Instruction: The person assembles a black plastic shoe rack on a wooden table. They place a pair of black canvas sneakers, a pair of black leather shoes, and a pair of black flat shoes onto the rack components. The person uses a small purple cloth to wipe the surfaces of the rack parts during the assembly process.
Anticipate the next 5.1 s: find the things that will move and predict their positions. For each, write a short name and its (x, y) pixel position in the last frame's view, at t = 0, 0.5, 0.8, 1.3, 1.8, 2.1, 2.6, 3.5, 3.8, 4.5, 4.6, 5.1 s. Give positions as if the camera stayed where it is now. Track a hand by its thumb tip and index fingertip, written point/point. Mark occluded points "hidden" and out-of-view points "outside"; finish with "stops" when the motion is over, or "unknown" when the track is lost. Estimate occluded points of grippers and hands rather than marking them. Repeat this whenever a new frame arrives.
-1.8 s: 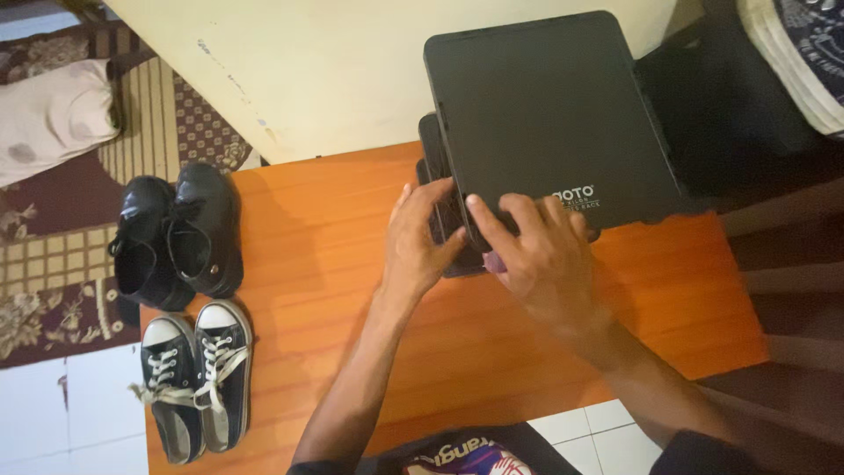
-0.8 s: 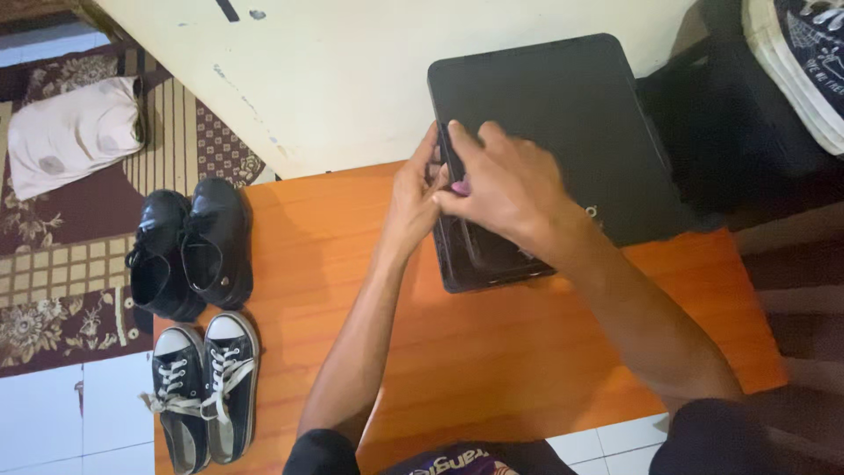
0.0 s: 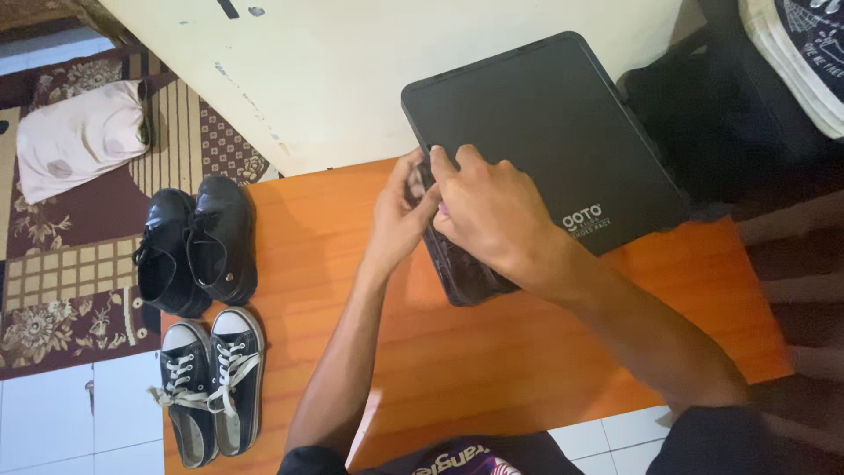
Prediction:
black rack panel with goto logo: (543, 156) (540, 157) (544, 168) (536, 186) (537, 192) (531, 186) (520, 192) (506, 157) (529, 158) (513, 167) (514, 166) (522, 157)
small purple cloth: (442, 211) (648, 134) (643, 133) hidden hidden hidden hidden (661, 313) hidden hidden hidden hidden
left hand: (438, 191)/(429, 156) (478, 36)/(457, 40) (498, 56)/(466, 63) (508, 60)/(479, 65) (526, 68)/(483, 68) (516, 60)/(476, 64) (572, 59)/(542, 57) (601, 261)/(608, 173) (608, 259)/(663, 211) (619, 266)/(655, 200) (622, 261)/(650, 198) (636, 268)/(644, 197)
right hand: (446, 212)/(442, 149) (611, 38)/(613, 4) (609, 77)/(593, 71) (578, 112)/(567, 108) (563, 135)/(555, 131) (562, 140)/(554, 135) (560, 125)/(553, 120) (645, 249)/(646, 214) (643, 231)/(646, 224) (624, 231)/(634, 228) (624, 229)/(637, 224) (655, 224)/(641, 184)

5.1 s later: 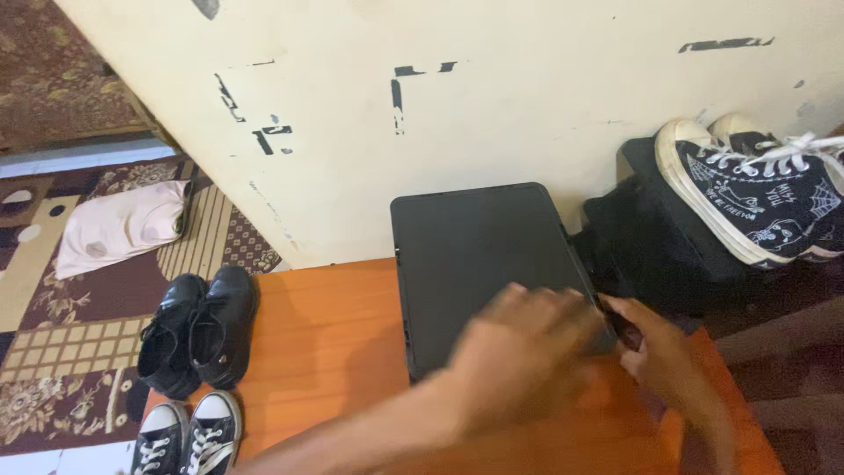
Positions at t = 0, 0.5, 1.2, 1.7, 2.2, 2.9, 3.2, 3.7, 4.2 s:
black rack panel with goto logo: (494, 274) (487, 275) (492, 257) (492, 262) (524, 262) (267, 320) (255, 354) (322, 335) (321, 319)
small purple cloth: hidden (588, 276) (594, 250) (589, 260) (645, 247) (392, 410) (350, 441) (392, 402) (383, 376)
left hand: (580, 372)/(581, 311) (406, 262)/(382, 239) (407, 209)/(412, 196) (407, 199)/(421, 215) (375, 174)/(387, 166) (183, 335)/(180, 311) (197, 366)/(196, 352) (287, 344)/(269, 325) (294, 336)/(274, 315)
right hand: (617, 340)/(602, 304) (551, 240)/(552, 230) (573, 223)/(565, 218) (572, 229)/(568, 222) (625, 212)/(600, 194) (355, 364)/(374, 303) (326, 398)/(342, 341) (376, 356)/(388, 334) (369, 336)/(384, 315)

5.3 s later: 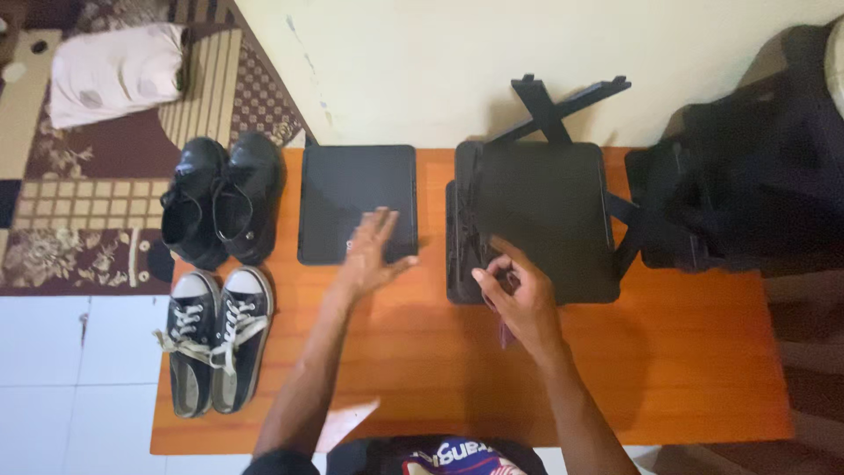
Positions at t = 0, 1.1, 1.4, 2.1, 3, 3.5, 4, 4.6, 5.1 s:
black rack panel with goto logo: (359, 203) (359, 203) (359, 203) (359, 203) (359, 203) (348, 186) (360, 190) stops
small purple cloth: (505, 297) (466, 280) (455, 276) hidden hidden hidden hidden hidden hidden
black X-shaped brace: (475, 224) (478, 206) (471, 200) (436, 212) (374, 285) (377, 286) (378, 287) (393, 288) (393, 288)
black X-shaped brace: (637, 224) (637, 224) (637, 224) (637, 224) (637, 224) (637, 224) (637, 224) (625, 214) (619, 208)
left hand: (413, 260)/(395, 209) (463, 220)/(450, 173) (466, 217)/(445, 174) (417, 244)/(411, 201) (345, 275)/(336, 260) (340, 252)/(316, 223) (340, 256)/(319, 227) (570, 243)/(565, 174) (580, 252)/(573, 175)
right hand: (478, 277)/(492, 242) (464, 219)/(467, 192) (451, 233)/(460, 212) (428, 245)/(445, 228) (389, 317)/(398, 294) (394, 314)/(407, 291) (385, 320)/(403, 290) (587, 222)/(612, 214) (597, 201)/(601, 198)

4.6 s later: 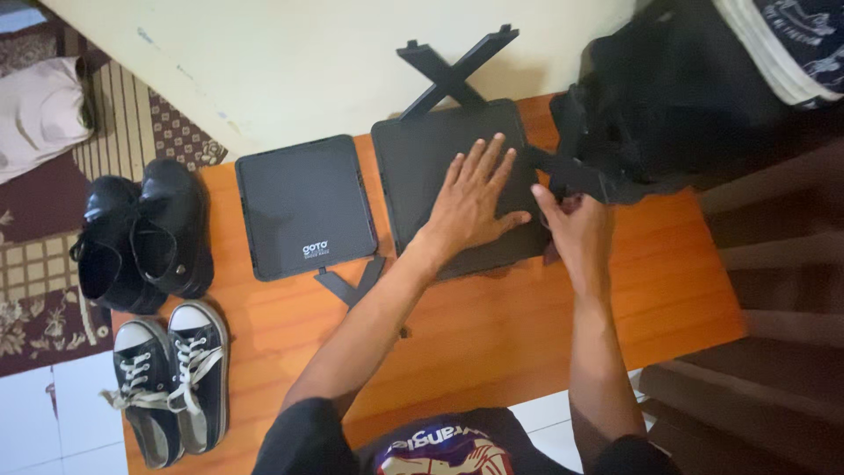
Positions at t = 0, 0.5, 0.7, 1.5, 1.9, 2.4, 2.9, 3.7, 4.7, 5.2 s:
small purple cloth: hidden hidden hidden (412, 289) hidden hidden hidden (521, 184) hidden hidden
black X-shaped brace: (574, 178) (567, 171) (567, 172) (371, 238) (354, 295) (360, 295) (353, 298) (350, 314) (350, 314) hidden
black X-shaped brace: (451, 79) (451, 79) (451, 79) (451, 79) (451, 79) (451, 79) (451, 79) (469, 102) (317, 247) (356, 294)
left hand: (526, 216)/(509, 148) (539, 222)/(519, 146) (538, 227)/(518, 149) (355, 291)/(334, 244) (348, 336)/(327, 304) (357, 332)/(341, 308) (353, 327)/(331, 307) (425, 133)/(418, 122) (320, 288)/(299, 259) (355, 322)/(338, 301)
right hand: (538, 192)/(562, 180) (545, 169)/(550, 164) (545, 170)/(555, 165) (370, 274)/(386, 267) (366, 329)/(375, 299) (373, 324)/(380, 297) (365, 345)/(375, 314) (484, 121)/(489, 118) (338, 294)/(344, 255) (373, 331)/(379, 299)

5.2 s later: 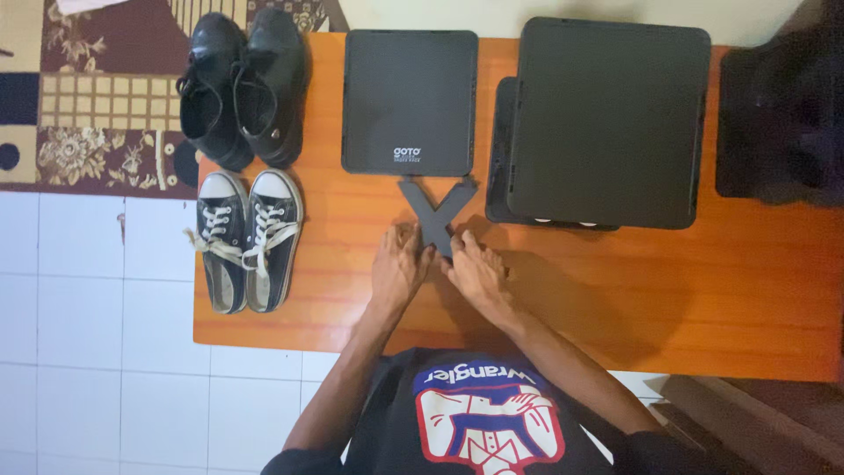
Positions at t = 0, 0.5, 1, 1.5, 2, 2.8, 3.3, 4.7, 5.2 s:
plain black rack panel: (609, 123) (609, 123) (609, 123) (603, 128) (614, 117) (667, 141) (593, 144) (593, 138) (596, 146)
left hand: (431, 251)/(417, 224) (429, 246)/(415, 222) (433, 246)/(414, 217) (490, 198)/(497, 154) (495, 194)/(505, 158) (577, 217)/(595, 180) (643, 236)/(689, 197) (741, 151)/(716, 133) (767, 135)/(712, 130)
right hand: (443, 263)/(456, 231) (444, 263)/(457, 238) (439, 258)/(456, 229) (521, 208)/(511, 170) (532, 206)/(529, 167) (717, 250)/(722, 235) (643, 226)/(657, 198) (652, 157)/(652, 136) (651, 157)/(647, 146)

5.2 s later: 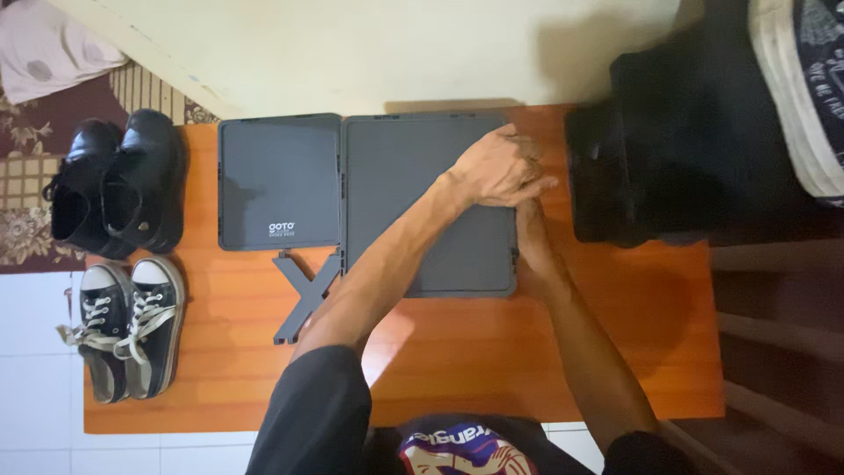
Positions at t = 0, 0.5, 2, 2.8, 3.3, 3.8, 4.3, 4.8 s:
small purple cloth: hidden (523, 261) hidden hidden (539, 218) (551, 220) (543, 223) (542, 220)
plain black rack panel: (429, 205) (427, 209) (444, 230) (442, 211) (441, 223) (449, 229) (442, 227) (447, 219)
left hand: (551, 185)/(519, 182) (541, 167)/(524, 161) (443, 96)/(417, 110) (403, 78)/(395, 120) (334, 119)/(364, 115) (361, 238)/(364, 195) (360, 225)/(353, 190) (337, 271)/(341, 245)
right hand: (505, 206)/(505, 196) (505, 210)/(501, 205) (496, 166)/(488, 155) (519, 125)/(508, 116) (515, 169)/(515, 159) (526, 174)/(528, 161) (515, 172)/(512, 162) (516, 166)/(515, 151)

